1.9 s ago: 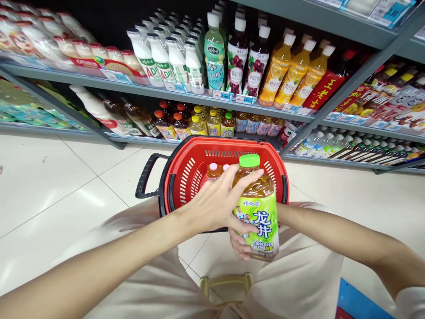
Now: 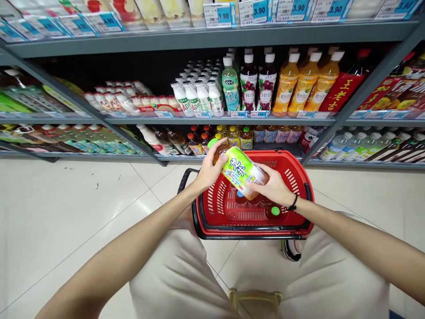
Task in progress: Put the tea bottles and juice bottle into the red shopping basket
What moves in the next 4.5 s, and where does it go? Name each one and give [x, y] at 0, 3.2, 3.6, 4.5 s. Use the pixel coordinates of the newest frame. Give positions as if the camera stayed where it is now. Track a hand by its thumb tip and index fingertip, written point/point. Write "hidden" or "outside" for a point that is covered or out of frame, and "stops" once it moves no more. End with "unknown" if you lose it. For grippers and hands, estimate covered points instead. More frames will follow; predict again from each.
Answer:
green-capped Longjing tea bottle: [238, 169] [246, 204] [248, 212] hidden
left hand: [229, 155]/[227, 140] [257, 212]/[257, 193] [260, 220]/[258, 206] unknown
right hand: [245, 185]/[249, 166] [273, 204]/[280, 201] [273, 201]/[280, 200] unknown

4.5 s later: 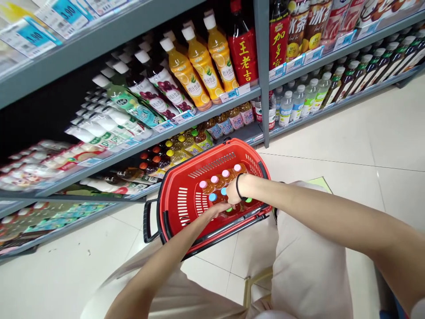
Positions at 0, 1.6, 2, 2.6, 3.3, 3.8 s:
green-capped Longjing tea bottle: [202, 138] hidden hidden [171, 150] [167, 190] [146, 187]

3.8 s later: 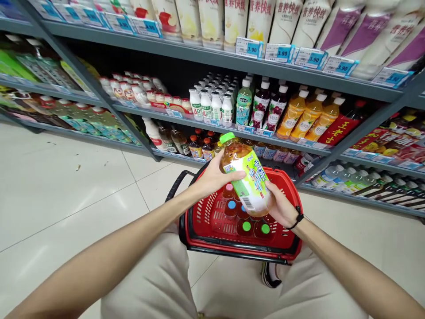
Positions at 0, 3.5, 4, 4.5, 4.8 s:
green-capped Longjing tea bottle: [245, 175] [274, 226] [269, 226] [253, 188] [245, 185]
left hand: [247, 177]/[241, 152] [274, 261]/[272, 201] [274, 247]/[267, 191] [249, 170]/[242, 160] [236, 158]/[238, 167]

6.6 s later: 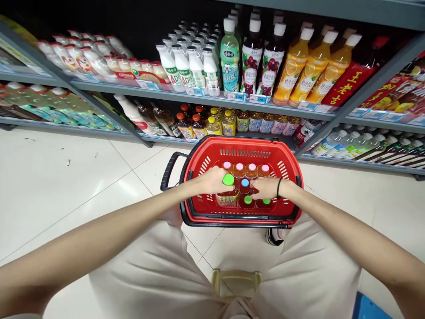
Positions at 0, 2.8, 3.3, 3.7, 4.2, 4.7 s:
green-capped Longjing tea bottle: [228, 190] [229, 200] stops
yellow-capped fruit tea bottle: [214, 127] hidden [215, 126] [182, 107] [254, 155] [244, 151]
right hand: [251, 198]/[255, 190] [271, 205]/[263, 209] [268, 205]/[265, 203] [258, 189]/[262, 193] [257, 149]/[232, 168] [254, 152]/[237, 162]

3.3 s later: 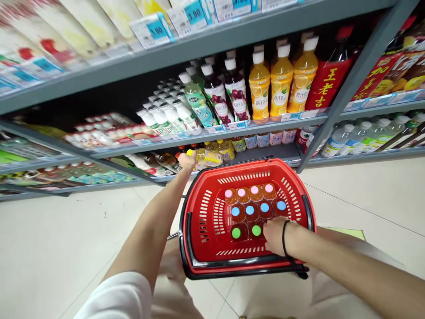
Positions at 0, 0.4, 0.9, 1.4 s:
yellow-capped fruit tea bottle: [207, 159] [159, 161] [204, 225] [183, 234]
left hand: [195, 150]/[190, 157] [147, 146]/[139, 146] [186, 174]/[192, 165] [185, 193]/[198, 164]
right hand: [271, 245]/[270, 239] [257, 224]/[263, 227] [242, 182]/[220, 210] [230, 196]/[225, 200]

